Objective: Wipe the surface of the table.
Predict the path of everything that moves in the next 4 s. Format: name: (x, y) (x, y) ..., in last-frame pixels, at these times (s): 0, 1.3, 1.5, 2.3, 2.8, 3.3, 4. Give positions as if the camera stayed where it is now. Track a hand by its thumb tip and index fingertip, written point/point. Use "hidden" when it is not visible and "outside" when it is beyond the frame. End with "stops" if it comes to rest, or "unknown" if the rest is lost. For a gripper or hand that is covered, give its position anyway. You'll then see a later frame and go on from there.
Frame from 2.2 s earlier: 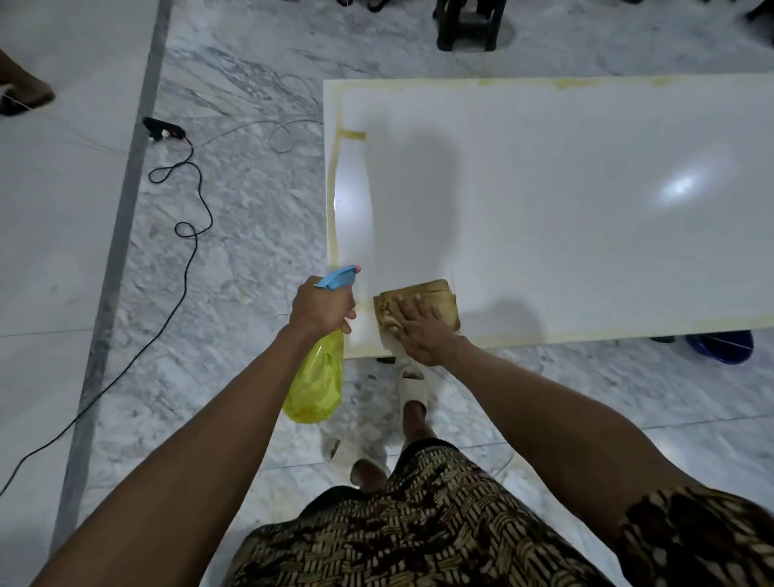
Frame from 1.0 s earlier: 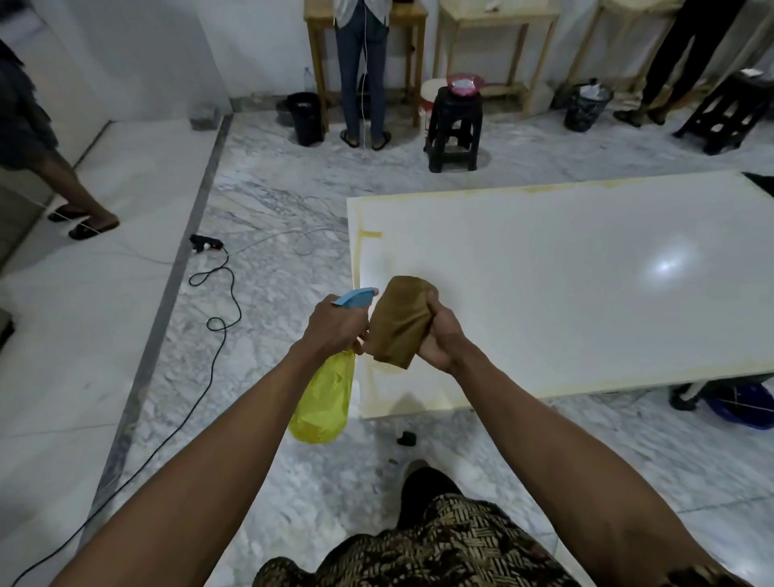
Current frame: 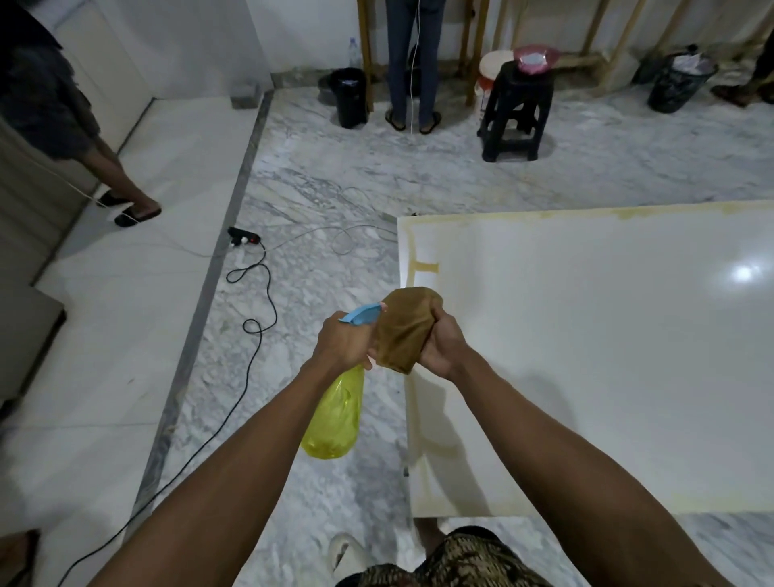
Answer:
yellow spray bottle with blue nozzle: (339, 396) (341, 338) (346, 322) (332, 325) (344, 349) (331, 433) (314, 546)
folded brown cloth: (405, 328) (405, 292) (423, 268) (415, 224) (417, 259) (427, 345) (432, 465)
left hand: (375, 318)/(375, 343) (380, 274)/(380, 287) (369, 265)/(371, 264) (351, 277)/(353, 278) (366, 294)/(368, 299) (360, 375)/(366, 370) (357, 475)/(362, 470)
right hand: (429, 302)/(394, 309) (433, 267)/(399, 275) (439, 238)/(421, 257) (398, 235)/(402, 219) (402, 273)/(406, 260) (407, 363)/(411, 340) (408, 492)/(412, 458)

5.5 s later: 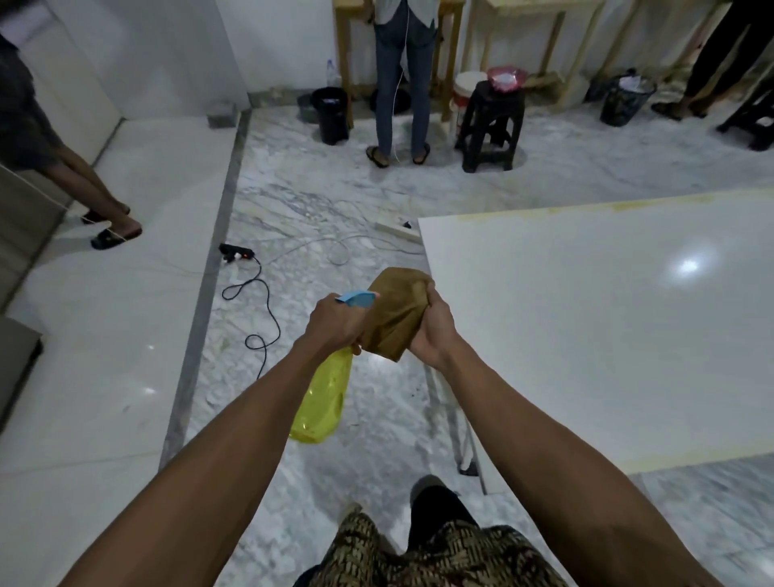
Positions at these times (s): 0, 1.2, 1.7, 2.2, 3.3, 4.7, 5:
yellow spray bottle with blue nozzle: (328, 379) (349, 289) (349, 297) (338, 312) (369, 458) (376, 518) (384, 482)
folded brown cloth: (395, 312) (434, 222) (437, 225) (438, 242) (477, 373) (483, 457) (498, 397)
left hand: (371, 312)/(360, 318) (366, 251)/(372, 251) (366, 261)/(370, 267) (357, 270)/(362, 276) (399, 404)/(400, 415) (430, 460)/(424, 462) (434, 417)/(436, 423)
right hand: (428, 281)/(391, 290) (414, 219)/(427, 209) (416, 229)/(429, 217) (422, 250)/(435, 236) (457, 393)/(469, 362) (517, 452)/(493, 444) (527, 396)/(498, 383)

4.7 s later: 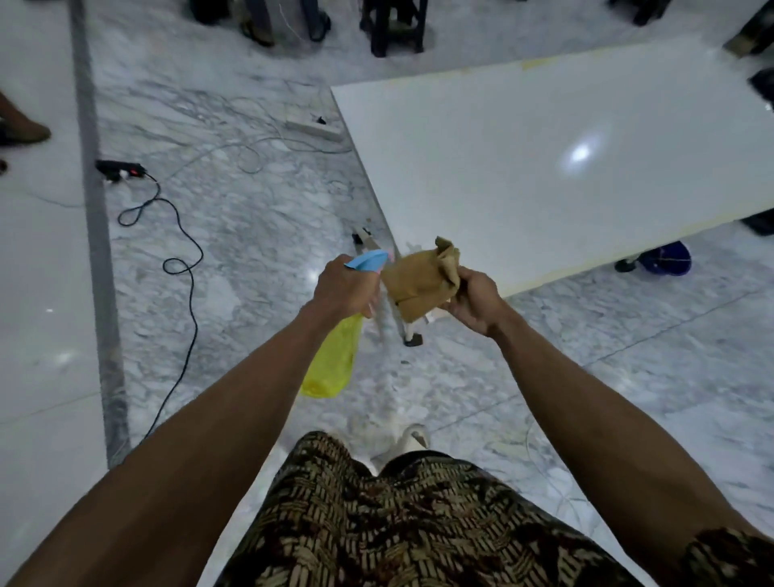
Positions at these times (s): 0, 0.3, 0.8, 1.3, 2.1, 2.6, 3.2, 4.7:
yellow spray bottle with blue nozzle: (337, 340) (339, 303) (413, 301) (496, 362) (580, 381) (588, 358) (635, 353) outside
folded brown cloth: (422, 280) (430, 226) (421, 205) (465, 260) (438, 304) (435, 303) (491, 285) (695, 219)
left hand: (377, 281)/(373, 290) (376, 239)/(379, 247) (409, 227)/(412, 213) (466, 290)/(460, 302) (536, 356)/(504, 362) (540, 336)/(524, 340) (601, 329)/(572, 334) (764, 244)/(747, 243)
right hand: (450, 268)/(430, 268) (455, 216)/(429, 218) (426, 187)/(398, 206) (464, 232)/(446, 266) (444, 318)/(417, 298) (444, 323)/(415, 297) (504, 303)/(473, 283) (709, 226)/(677, 216)

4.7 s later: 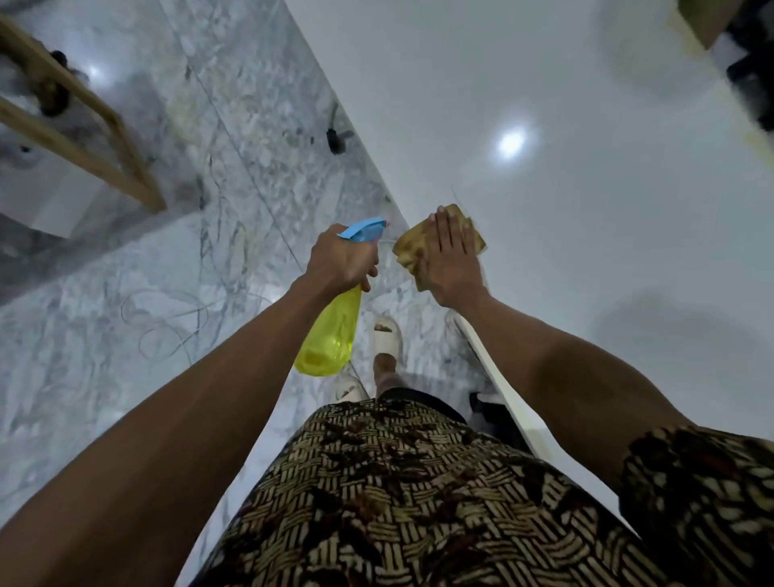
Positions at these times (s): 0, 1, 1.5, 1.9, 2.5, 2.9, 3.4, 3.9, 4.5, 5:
yellow spray bottle with blue nozzle: (337, 313) (451, 529) outside outside (515, 547) (393, 398) (192, 153) outside (163, 25) (163, 43)
folded brown cloth: (438, 243) (544, 436) (589, 514) (625, 566) (645, 484) (510, 290) (295, 34) outside outside outside
left hand: (367, 252)/(377, 252) (502, 475)/(493, 466) (548, 549)/(544, 545) (575, 561)/(594, 542) (581, 496)/(602, 454) (452, 342)/(469, 308) (215, 51)/(249, 53) outside outside outside
right hand: (422, 250)/(441, 224) (524, 449)/(541, 413) (567, 529)/(587, 490) outside/(616, 548) (701, 484)/(658, 458) (553, 274)/(491, 266) outside/(261, 7) outside outside outside

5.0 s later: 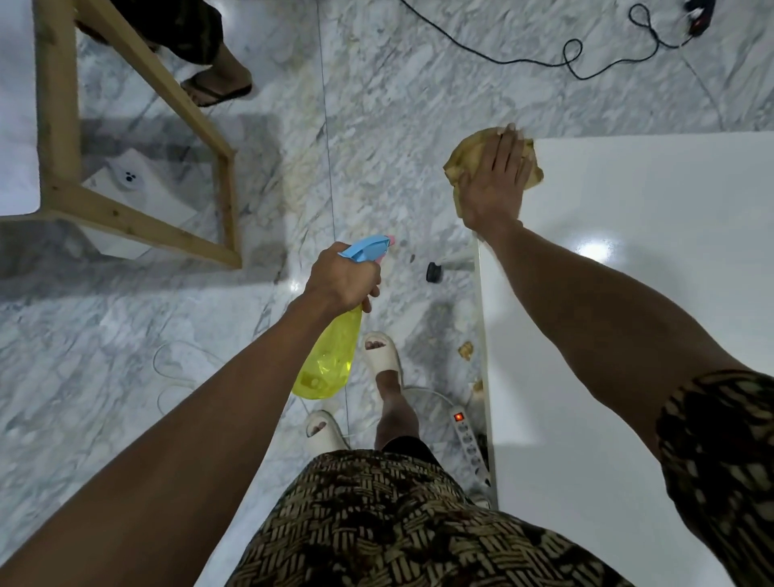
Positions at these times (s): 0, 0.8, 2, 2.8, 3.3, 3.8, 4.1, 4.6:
yellow spray bottle with blue nozzle: (336, 334) (342, 546) outside outside outside outside outside outside
folded brown cloth: (491, 167) (513, 414) outside outside outside outside outside outside
left hand: (378, 268)/(383, 266) (399, 510)/(406, 479) outside outside outside outside outside outside
right hand: (469, 171)/(502, 140) (484, 426)/(517, 395) outside outside outside outside outside outside

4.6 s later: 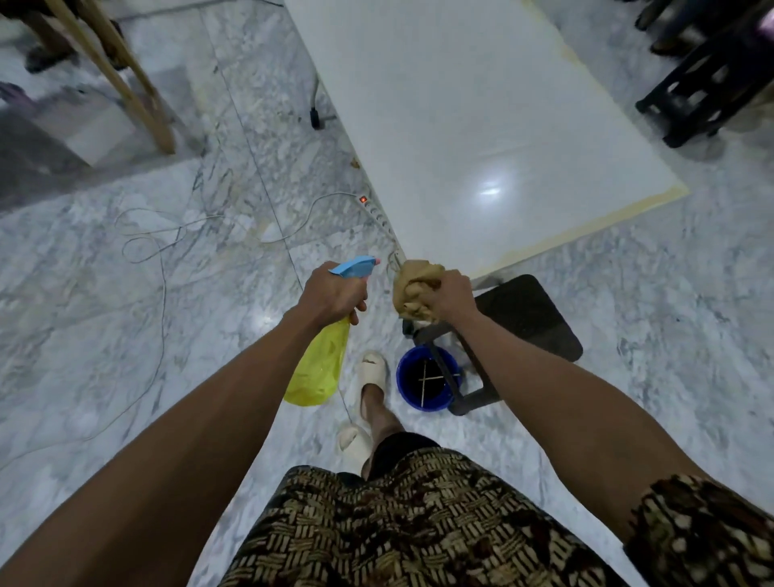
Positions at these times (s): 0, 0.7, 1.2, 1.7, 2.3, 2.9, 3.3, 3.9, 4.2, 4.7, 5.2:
yellow spray bottle with blue nozzle: (324, 346) (361, 236) (376, 148) (393, 82) (436, 70) (509, 105) (536, 119) (553, 120) (576, 103) (547, 119) (553, 128)
folded brown cloth: (417, 289) (485, 183) (486, 131) (495, 110) (523, 113) (596, 143) (617, 161) (649, 172) (735, 150) (668, 186) (659, 191)
left hand: (362, 287)/(375, 283) (432, 167)/(462, 141) (450, 86)/(450, 105) (463, 46)/(484, 61) (502, 57)/(504, 76) (591, 105)/(572, 114) (616, 121)/(599, 135) (628, 120)/(621, 131) (643, 104)/(669, 104) (604, 120)/(622, 128) (611, 131)/(628, 140)
right hand: (422, 294)/(424, 286) (502, 199)/(484, 182) (502, 120)/(476, 121) (522, 94)/(491, 98) (534, 93)/(530, 106) (616, 155)/(602, 124) (643, 169)/(624, 153) (680, 177)/(663, 167) (746, 142)/(732, 164) (651, 172)/(690, 186) (639, 179)/(673, 187)

